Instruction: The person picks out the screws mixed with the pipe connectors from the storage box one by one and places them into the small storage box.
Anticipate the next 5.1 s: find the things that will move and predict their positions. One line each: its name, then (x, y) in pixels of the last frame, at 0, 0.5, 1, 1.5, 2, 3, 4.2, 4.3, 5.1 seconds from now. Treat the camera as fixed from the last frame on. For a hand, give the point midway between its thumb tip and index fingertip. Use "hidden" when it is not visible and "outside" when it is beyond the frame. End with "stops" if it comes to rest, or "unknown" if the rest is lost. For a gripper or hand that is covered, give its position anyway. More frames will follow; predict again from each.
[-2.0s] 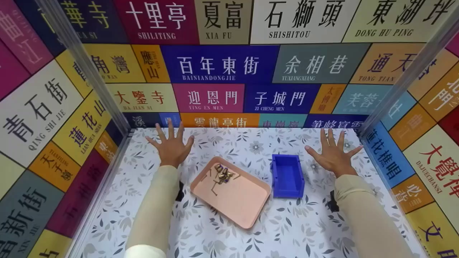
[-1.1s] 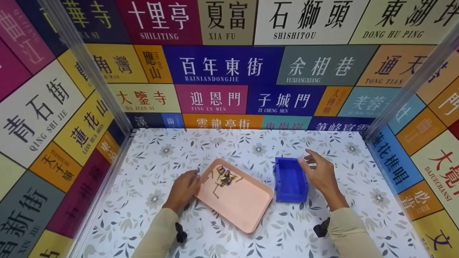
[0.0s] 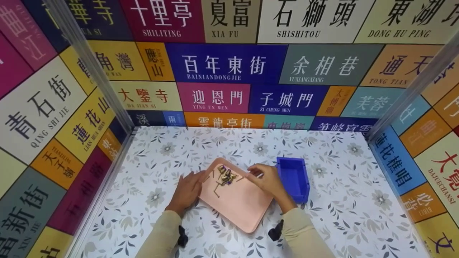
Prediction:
small dark screw: (216, 188) (216, 188) (216, 188) (216, 188) (216, 188) (216, 182) (257, 158) (261, 157) (287, 160)
right hand: (251, 169) (238, 168) (228, 173) (222, 179) (220, 182) (223, 176) (263, 157) (269, 156) (294, 156)

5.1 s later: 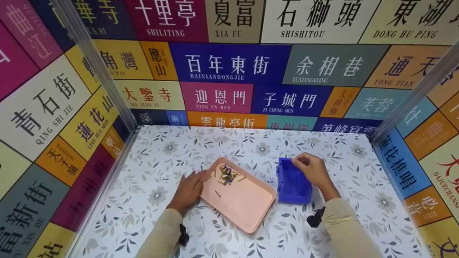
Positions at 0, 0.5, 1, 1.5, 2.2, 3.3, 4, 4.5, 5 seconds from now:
right hand: (297, 157) (300, 159) (300, 159) (290, 158) (251, 161) (232, 169) (229, 173) (230, 175) (233, 177)

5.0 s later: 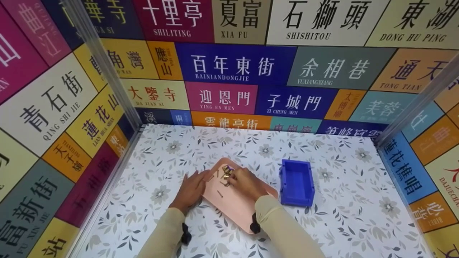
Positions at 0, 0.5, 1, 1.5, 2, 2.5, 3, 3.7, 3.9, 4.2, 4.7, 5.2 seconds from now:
small dark screw: hidden hidden (237, 166) (249, 159) (277, 161) (296, 164) (296, 164) (296, 165) hidden hidden hidden hidden
right hand: (235, 177) (234, 173) (241, 165) (255, 158) (283, 160) (304, 162) (304, 163) (304, 164) (302, 163) (294, 161) (267, 161) (242, 163)

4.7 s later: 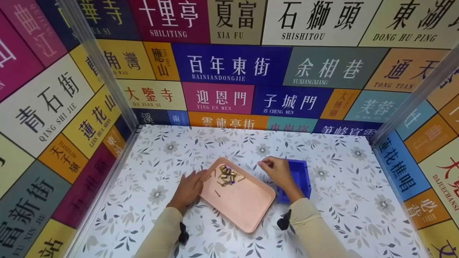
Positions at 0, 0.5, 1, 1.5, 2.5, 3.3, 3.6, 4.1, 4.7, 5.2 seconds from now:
small dark screw: hidden hidden hidden hidden hidden (227, 171) (238, 165) (257, 163) (286, 165) (294, 167)
right hand: (263, 160) (239, 163) (227, 171) (225, 176) (226, 179) (233, 168) (243, 163) (262, 160) (292, 161) (300, 164)

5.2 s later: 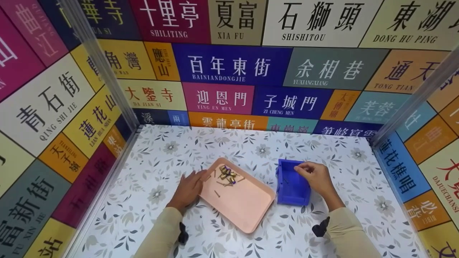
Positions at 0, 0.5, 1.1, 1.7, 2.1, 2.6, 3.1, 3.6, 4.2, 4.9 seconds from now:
right hand: (300, 165) (300, 165) (299, 165) (272, 164) (243, 166) (223, 168) (214, 172) (212, 174) (214, 176) (222, 174)

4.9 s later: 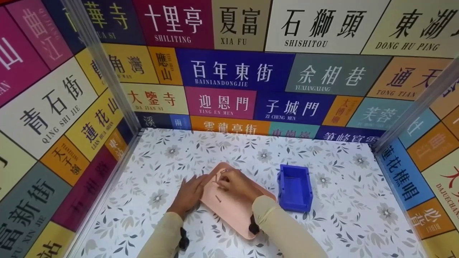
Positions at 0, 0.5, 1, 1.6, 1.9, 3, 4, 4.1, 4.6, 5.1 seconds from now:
small dark screw: (214, 182) (223, 175) (243, 169) (282, 165) (293, 168) (297, 171) hidden hidden hidden hidden
right hand: (223, 179) (231, 172) (250, 166) (290, 162) (301, 166) (304, 168) (282, 166) (276, 166) (245, 169) (227, 175)

